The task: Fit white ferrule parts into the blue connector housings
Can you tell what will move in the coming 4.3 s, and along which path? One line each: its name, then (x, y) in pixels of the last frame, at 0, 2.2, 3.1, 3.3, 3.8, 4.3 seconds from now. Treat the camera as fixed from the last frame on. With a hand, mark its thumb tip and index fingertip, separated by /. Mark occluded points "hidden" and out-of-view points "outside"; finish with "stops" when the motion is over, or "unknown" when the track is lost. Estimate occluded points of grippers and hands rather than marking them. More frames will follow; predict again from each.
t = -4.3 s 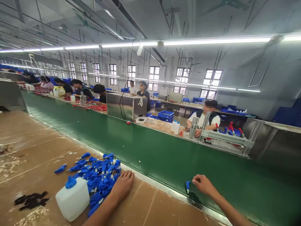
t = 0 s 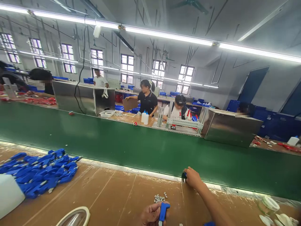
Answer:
blue connector housing with white tip: (163, 212) (154, 202) (163, 224) (164, 224) (165, 225) outside
thin wooden applicator stick: hidden hidden (173, 222) (171, 225) (170, 225) outside
left hand: (159, 212)/(167, 206) (152, 200)/(157, 194) (163, 219)/(168, 218) (165, 219)/(170, 221) (164, 220)/(170, 220) (164, 223)/(171, 222)

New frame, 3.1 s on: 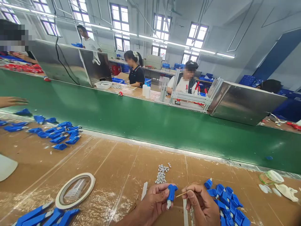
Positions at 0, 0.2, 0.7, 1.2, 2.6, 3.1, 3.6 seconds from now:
blue connector housing with white tip: (171, 194) (172, 194) (172, 196) (173, 198) (171, 199) stops
left hand: (171, 191)/(176, 188) (173, 192)/(178, 191) (172, 192)/(178, 190) (172, 194)/(178, 191) (171, 197)/(178, 192) stops
right hand: (189, 191)/(183, 194) (186, 194)/(180, 196) (185, 200)/(178, 199) (188, 200)/(182, 201) unknown

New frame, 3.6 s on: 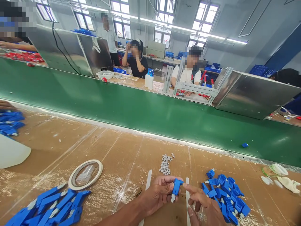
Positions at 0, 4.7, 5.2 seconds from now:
blue connector housing with white tip: (176, 188) (18, 184) (49, 185)
left hand: (176, 185)/(183, 182) (33, 180)/(33, 179) (31, 186)/(58, 172)

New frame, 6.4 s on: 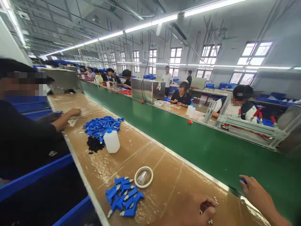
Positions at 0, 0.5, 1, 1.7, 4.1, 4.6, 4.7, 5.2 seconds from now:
blue connector housing with white tip: outside outside outside outside outside outside outside (218, 223)
left hand: (215, 211)/(216, 206) outside outside outside outside outside outside outside

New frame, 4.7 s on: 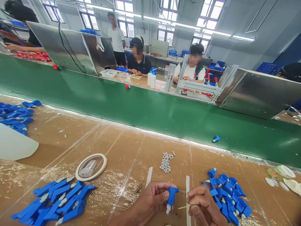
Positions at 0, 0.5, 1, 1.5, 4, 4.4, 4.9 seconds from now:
blue connector housing with white tip: (171, 197) (162, 183) (162, 179) (153, 167) hidden (172, 198) (171, 199)
blue connector housing with white tip: (216, 139) (216, 139) (207, 138) hidden hidden hidden hidden
left hand: (171, 194)/(176, 190) (163, 182)/(168, 177) (160, 178)/(165, 172) (153, 166)/(157, 161) unknown
right hand: (195, 206)/(188, 206) (194, 184)/(188, 181) (203, 139)/(204, 136) (192, 153)/(188, 152) unknown

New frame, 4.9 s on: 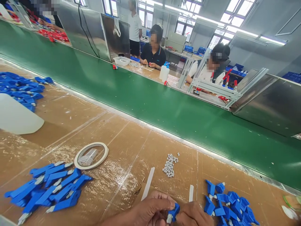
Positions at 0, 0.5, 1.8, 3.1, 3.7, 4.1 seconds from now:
blue connector housing with white tip: (173, 213) (174, 217) (173, 220) (134, 137) stops
left hand: (176, 203)/(175, 209) (177, 207)/(176, 213) (177, 213)/(178, 222) (140, 136)/(138, 133) (172, 180)/(173, 178) (168, 176)/(171, 176)

